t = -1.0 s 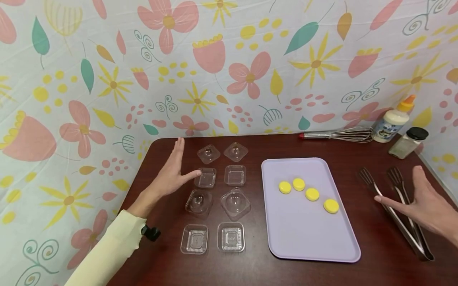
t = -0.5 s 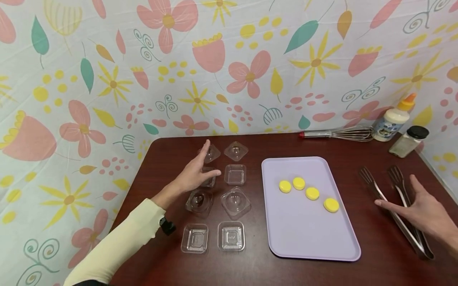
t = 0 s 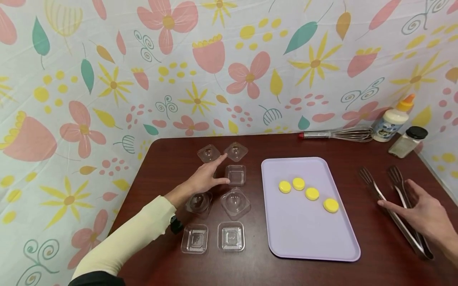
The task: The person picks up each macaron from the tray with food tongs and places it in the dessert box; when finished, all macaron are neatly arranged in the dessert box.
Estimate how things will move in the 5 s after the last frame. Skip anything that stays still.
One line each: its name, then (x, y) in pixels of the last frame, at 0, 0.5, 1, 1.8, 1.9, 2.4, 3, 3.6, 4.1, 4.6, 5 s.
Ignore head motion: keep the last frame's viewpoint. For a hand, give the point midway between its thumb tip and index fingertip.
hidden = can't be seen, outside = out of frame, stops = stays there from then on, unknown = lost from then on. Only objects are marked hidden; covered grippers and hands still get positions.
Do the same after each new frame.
metal food tongs: (399, 211) (399, 211) (400, 210) (373, 198) (368, 200) (358, 204) (358, 206) (358, 204) (339, 190) (299, 175) (276, 172)
yellow macaron: (312, 193) (312, 193) (312, 193) (312, 193) (312, 193) (312, 193) (312, 193) (313, 191) (295, 180) (262, 169) (245, 170)
right hand: (407, 190) (405, 191) (402, 190) (364, 185) (359, 188) (348, 200) (348, 202) (348, 201) (329, 188) (293, 174) (272, 172)

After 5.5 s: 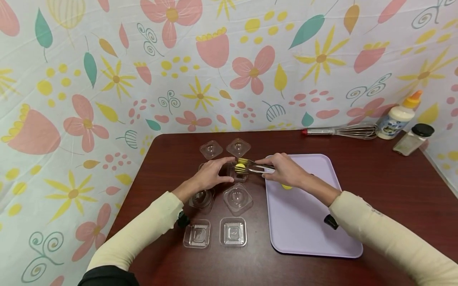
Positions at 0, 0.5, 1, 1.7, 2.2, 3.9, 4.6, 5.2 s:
metal food tongs: (271, 169) (270, 170) (270, 169) (282, 165) (311, 169) (349, 190) stops
left hand: (242, 169) (242, 169) (242, 169) (242, 169) (234, 163) unknown
right hand: (266, 169) (263, 169) (263, 170) (277, 163) (302, 168) (338, 189) stops

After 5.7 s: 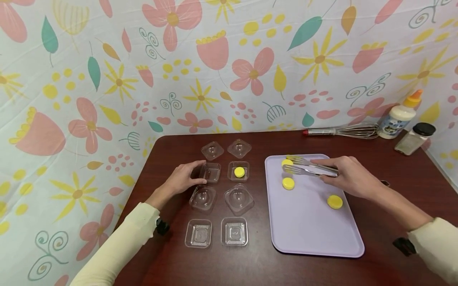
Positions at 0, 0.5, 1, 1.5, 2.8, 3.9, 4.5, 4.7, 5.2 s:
metal food tongs: (332, 172) (287, 164) (255, 164) (240, 167) (237, 164) (314, 176) (333, 192) stops
yellow macaron: (288, 164) (249, 160) (222, 164) (210, 169) (209, 173) stops
left hand: (213, 171) (214, 171) (214, 171) (214, 171) (214, 171) (219, 172) (238, 208) (239, 220) (239, 230)
right hand: (323, 172) (281, 163) (251, 164) (237, 168) (234, 164) (303, 172) (323, 189) stops

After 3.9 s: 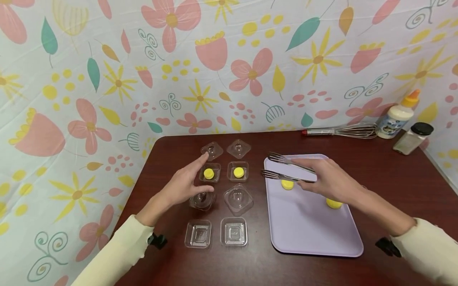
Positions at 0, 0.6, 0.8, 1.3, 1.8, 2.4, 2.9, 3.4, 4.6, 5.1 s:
metal food tongs: (313, 176) (332, 192) (332, 192) (331, 191) (330, 191) (330, 192) (330, 192) (323, 193) (279, 224) (276, 223)
yellow macaron: (288, 184) (288, 184) (288, 184) (288, 184) (288, 183) (287, 183) (287, 183) (278, 185) (237, 229) (234, 229)
left hand: (218, 172) (237, 208) (239, 220) (239, 230) stops
right hand: (302, 172) (322, 189) (322, 190) (322, 189) (321, 190) (320, 190) (320, 190) (312, 191) (267, 224) (263, 226)

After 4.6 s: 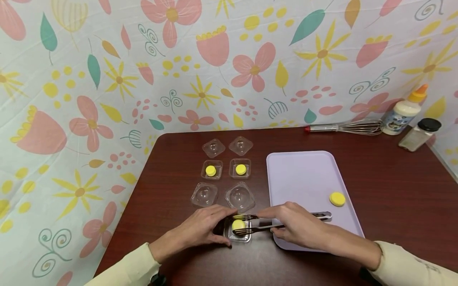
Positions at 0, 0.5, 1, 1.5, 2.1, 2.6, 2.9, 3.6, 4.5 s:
metal food tongs: (282, 222) (278, 221) (278, 221) (288, 216) (324, 200) (369, 201) (383, 204) (390, 207) (392, 208)
left hand: (242, 228) (242, 228) (242, 228) (242, 228) (233, 218) (213, 217) (206, 221) (204, 229) (204, 230)
right hand: (270, 222) (265, 224) (265, 224) (276, 215) (311, 197) (353, 199) (369, 202) (379, 206) (381, 206)

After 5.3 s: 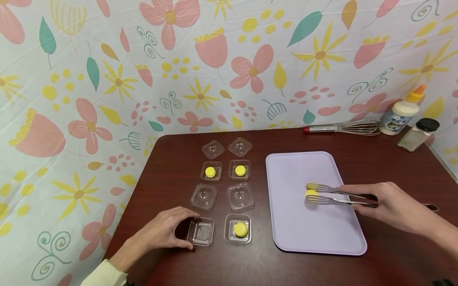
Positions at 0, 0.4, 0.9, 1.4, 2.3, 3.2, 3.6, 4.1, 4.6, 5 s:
metal food tongs: (367, 201) (326, 199) (280, 203) (247, 212) (234, 218) (255, 199) (324, 183) (384, 186) (396, 190) (401, 193)
yellow macaron: (312, 195) (275, 201) (236, 210) (210, 222) (202, 229) stops
left hand: (204, 232) (205, 232) (205, 231) (205, 231) (205, 230) (206, 230) (206, 229) (205, 228) (197, 217) (189, 203)
right hand: (353, 199) (313, 201) (270, 205) (241, 215) (228, 220) (248, 200) (307, 179) (373, 176) (390, 176) (399, 178)

